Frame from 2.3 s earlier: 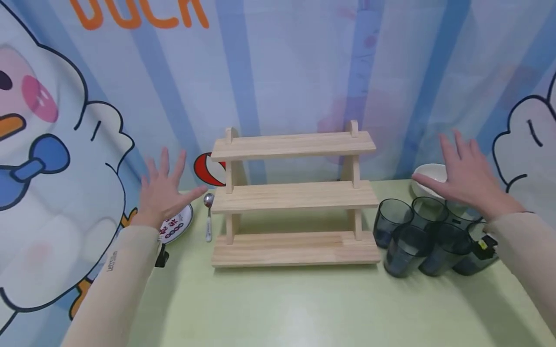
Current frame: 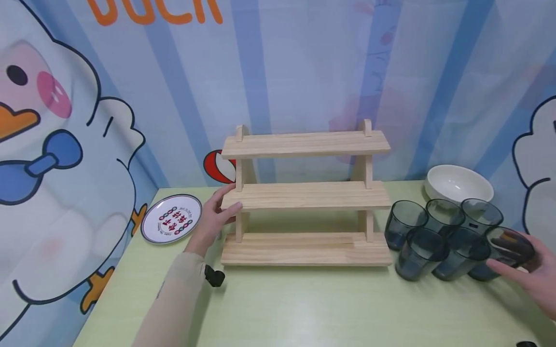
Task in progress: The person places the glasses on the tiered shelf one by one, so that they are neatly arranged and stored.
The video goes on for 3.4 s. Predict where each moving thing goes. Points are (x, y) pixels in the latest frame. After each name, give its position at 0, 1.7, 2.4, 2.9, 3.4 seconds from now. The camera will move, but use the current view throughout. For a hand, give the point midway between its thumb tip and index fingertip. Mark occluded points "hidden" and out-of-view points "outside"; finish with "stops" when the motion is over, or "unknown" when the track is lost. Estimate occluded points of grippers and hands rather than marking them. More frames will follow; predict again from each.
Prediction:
dark blue-gray glass: (501, 254) (501, 197) (392, 181) (339, 172) (302, 146)
right hand: (479, 236) (490, 176) (378, 166) (328, 159) (296, 137)

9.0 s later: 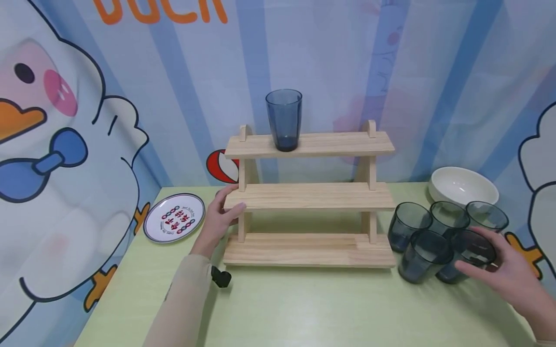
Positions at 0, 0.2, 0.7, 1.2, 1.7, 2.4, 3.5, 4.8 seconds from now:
dark blue-gray glass: (467, 256) (466, 256) (466, 256) (468, 259) (479, 260) (501, 237) (416, 173) (349, 127)
right hand: (445, 236) (444, 236) (446, 238) (449, 240) (465, 242) (493, 220) (407, 156) (343, 113)

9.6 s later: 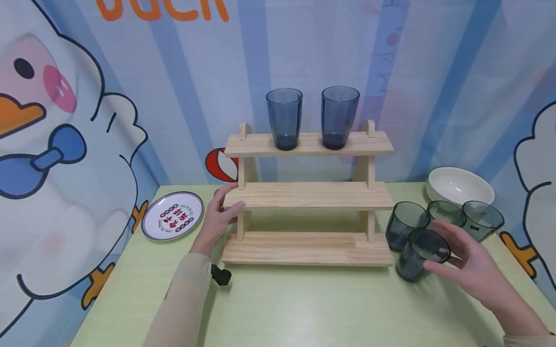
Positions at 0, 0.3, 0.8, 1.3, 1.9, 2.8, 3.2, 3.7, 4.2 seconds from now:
dark blue-gray glass: (423, 254) (423, 255) (423, 255) (424, 256) (437, 257) (399, 224) (368, 207) (338, 191) (316, 178)
right hand: (416, 233) (414, 234) (412, 237) (413, 240) (425, 238) (392, 207) (363, 190) (333, 174) (312, 163)

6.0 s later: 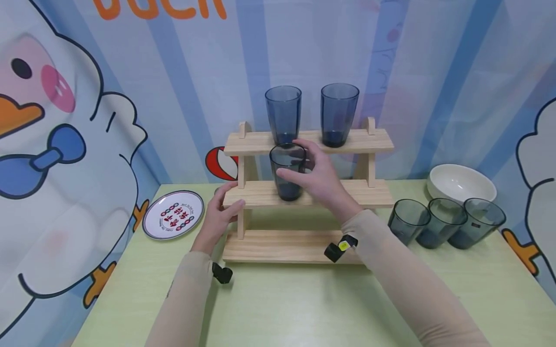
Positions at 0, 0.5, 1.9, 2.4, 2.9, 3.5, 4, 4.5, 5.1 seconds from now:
right hand: (285, 156) (285, 156) (353, 175) (414, 183) (481, 190) (476, 206) (468, 210) (464, 209) (470, 211)

